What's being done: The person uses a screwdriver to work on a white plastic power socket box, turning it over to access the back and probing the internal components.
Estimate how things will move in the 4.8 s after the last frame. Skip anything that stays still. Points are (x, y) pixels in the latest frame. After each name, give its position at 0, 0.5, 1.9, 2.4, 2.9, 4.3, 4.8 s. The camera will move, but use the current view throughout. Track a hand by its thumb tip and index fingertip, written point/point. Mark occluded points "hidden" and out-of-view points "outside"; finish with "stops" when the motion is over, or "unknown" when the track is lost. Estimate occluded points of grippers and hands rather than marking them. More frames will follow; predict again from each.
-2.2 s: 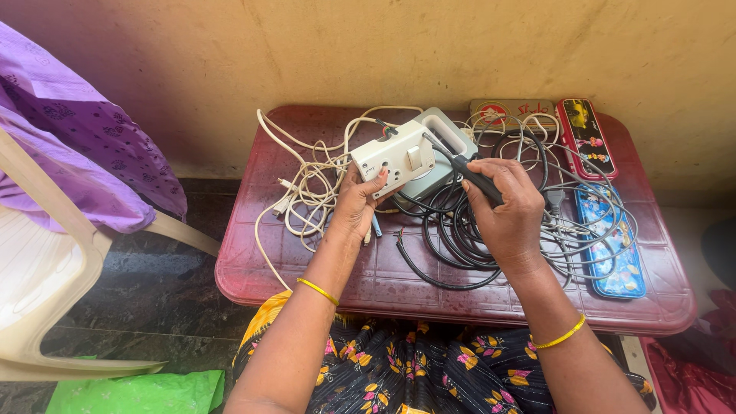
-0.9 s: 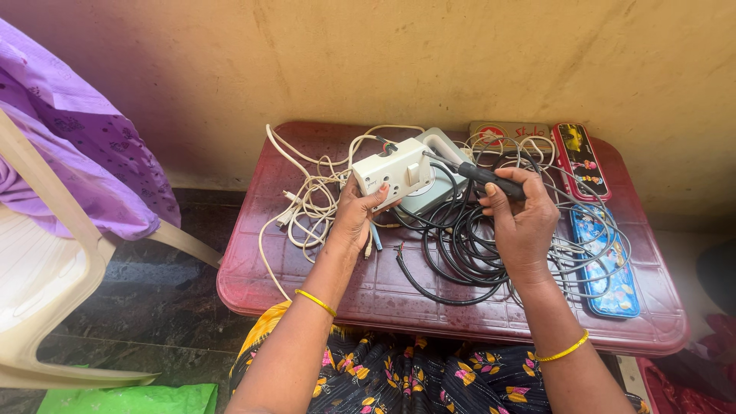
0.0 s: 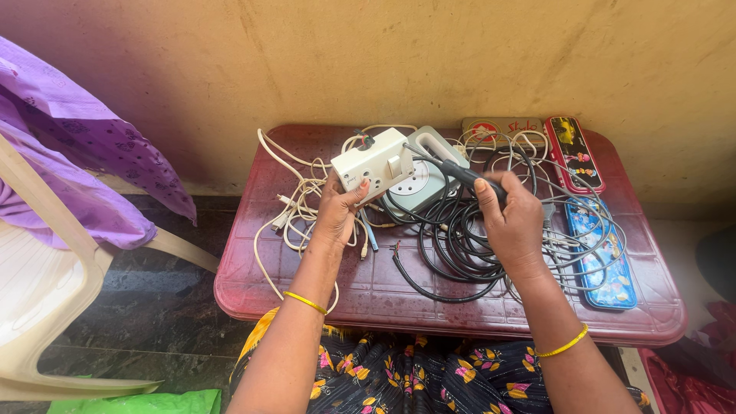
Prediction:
black-handled screwdriver: (453, 170) (440, 181) (454, 170) (455, 169) (454, 172) stops
right hand: (476, 182)/(481, 179) (448, 196)/(463, 185) (473, 189)/(470, 173) (473, 190)/(470, 174) (466, 192)/(488, 174) (471, 189)/(473, 175) (461, 196)/(463, 179)

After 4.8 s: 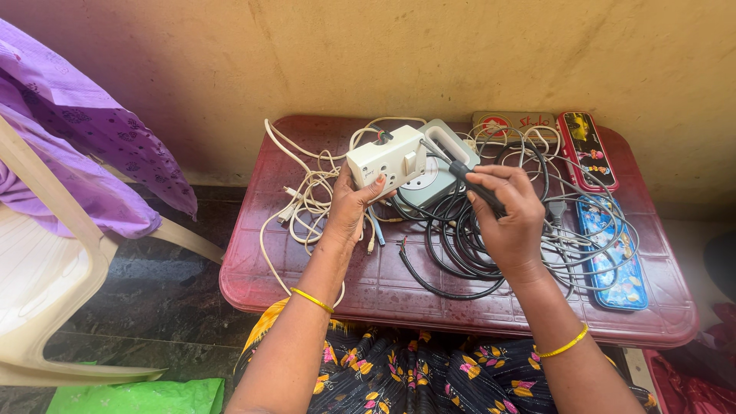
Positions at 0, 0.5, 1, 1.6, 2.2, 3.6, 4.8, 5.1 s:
right hand: (472, 192)/(475, 174) (503, 171)/(482, 176) (475, 190)/(478, 172) (473, 194)/(471, 178) (472, 194)/(471, 178) (492, 177)/(492, 181) (467, 191)/(475, 169) (460, 195)/(466, 172)

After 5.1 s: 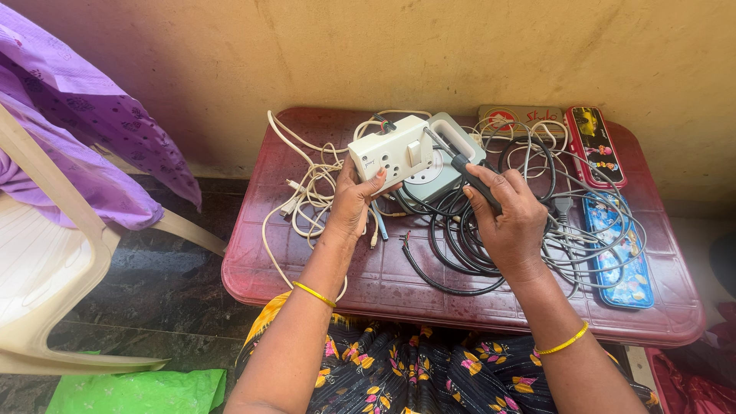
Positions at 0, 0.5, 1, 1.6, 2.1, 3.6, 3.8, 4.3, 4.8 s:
white plastic socket box: (391, 152) (395, 148) (392, 148) (387, 146) (380, 146) (412, 153) (406, 147) stops
black-handled screwdriver: (462, 166) (477, 166) (470, 162) (463, 162) (466, 179) (428, 201) (430, 199) (427, 200) (426, 204)
left hand: (384, 172)/(373, 144) (395, 177)/(377, 143) (391, 175)/(375, 142) (382, 168)/(372, 145) (373, 166)/(364, 143) (414, 189)/(392, 148) (412, 183)/(384, 142) stops
right hand: (465, 188)/(472, 165) (512, 167)/(492, 165) (486, 184)/(472, 160) (482, 179)/(467, 168) (470, 192)/(477, 174) (434, 217)/(440, 194) (441, 211)/(444, 195) (435, 224)/(423, 211) (438, 204)/(429, 198)

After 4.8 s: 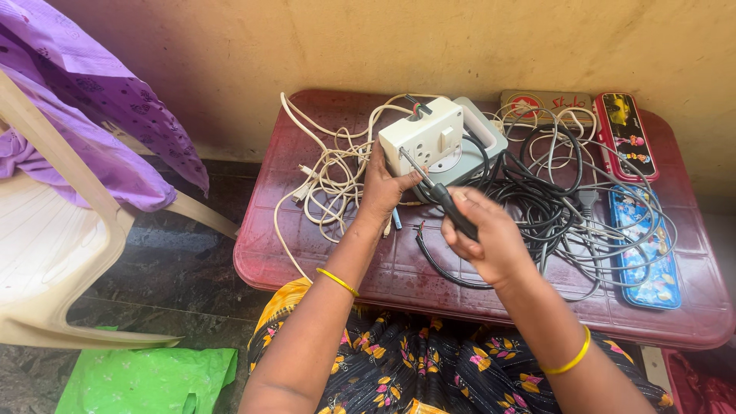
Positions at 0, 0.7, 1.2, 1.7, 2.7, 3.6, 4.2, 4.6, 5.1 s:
black-handled screwdriver: (440, 194) (438, 171) (437, 171) (438, 172) (442, 176) (433, 182) (445, 171) (437, 174) (434, 176)
right hand: (454, 195)/(444, 188) (465, 198)/(446, 178) (465, 201)/(447, 180) (462, 198)/(453, 173) (459, 188)/(476, 178) (447, 207)/(441, 197) (463, 193)/(462, 176) (461, 205)/(446, 187) (461, 208)/(444, 190)

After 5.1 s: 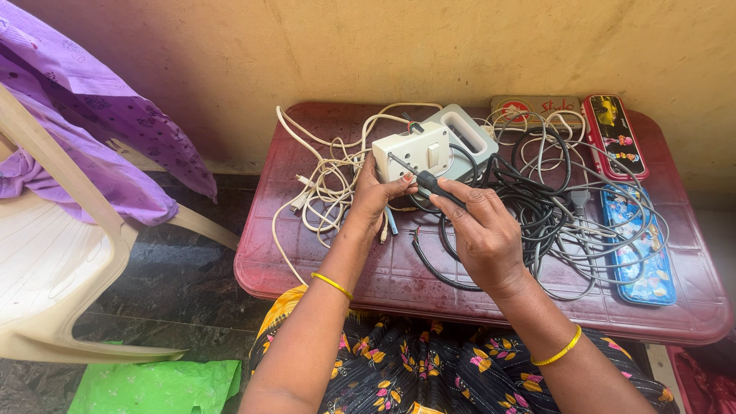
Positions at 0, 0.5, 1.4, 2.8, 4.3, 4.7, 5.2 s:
black-handled screwdriver: (427, 181) (431, 185) (423, 183) (435, 181) (428, 192) (433, 202) (479, 168)
left hand: (411, 176)/(394, 146) (416, 184)/(395, 146) (408, 181)/(397, 147) (412, 173)/(404, 152) (421, 177)/(395, 143) (416, 172)/(394, 146) (395, 168)/(383, 148)
right hand: (454, 211)/(436, 194) (439, 202)/(449, 183) (437, 204)/(447, 187) (450, 203)/(451, 182) (437, 214)/(441, 191) (448, 197)/(430, 203) (483, 183)/(490, 166)

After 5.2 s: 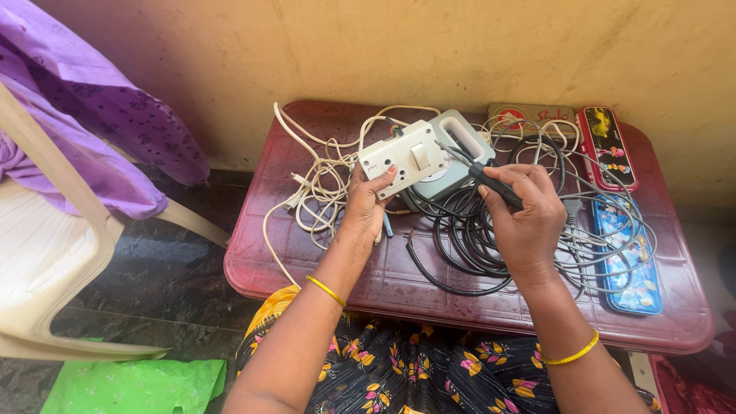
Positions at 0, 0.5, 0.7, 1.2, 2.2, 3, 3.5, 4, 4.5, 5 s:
white plastic socket box: (401, 159) (406, 160) (406, 162) (403, 158) (395, 156) (398, 155) (404, 156) (397, 141) (394, 148) (416, 157)
black-handled screwdriver: (478, 174) (481, 170) (478, 170) (485, 169) (471, 162) (434, 183) (421, 189) (412, 201) (485, 152) (487, 170)
left hand: (393, 171)/(381, 151) (399, 173)/(384, 150) (401, 175)/(386, 151) (401, 174)/(382, 148) (394, 170)/(377, 144) (393, 169)/(378, 145) (404, 175)/(382, 144) (403, 166)/(376, 141) (384, 163)/(374, 143) (401, 171)/(401, 153)
right hand: (482, 188)/(489, 171) (484, 186)/(490, 170) (482, 186)/(487, 170) (494, 178)/(501, 161) (482, 181)/(498, 163) (453, 201)/(450, 182) (439, 208)/(435, 188) (425, 220)/(427, 199) (487, 179)/(483, 166) (458, 181)/(467, 183)

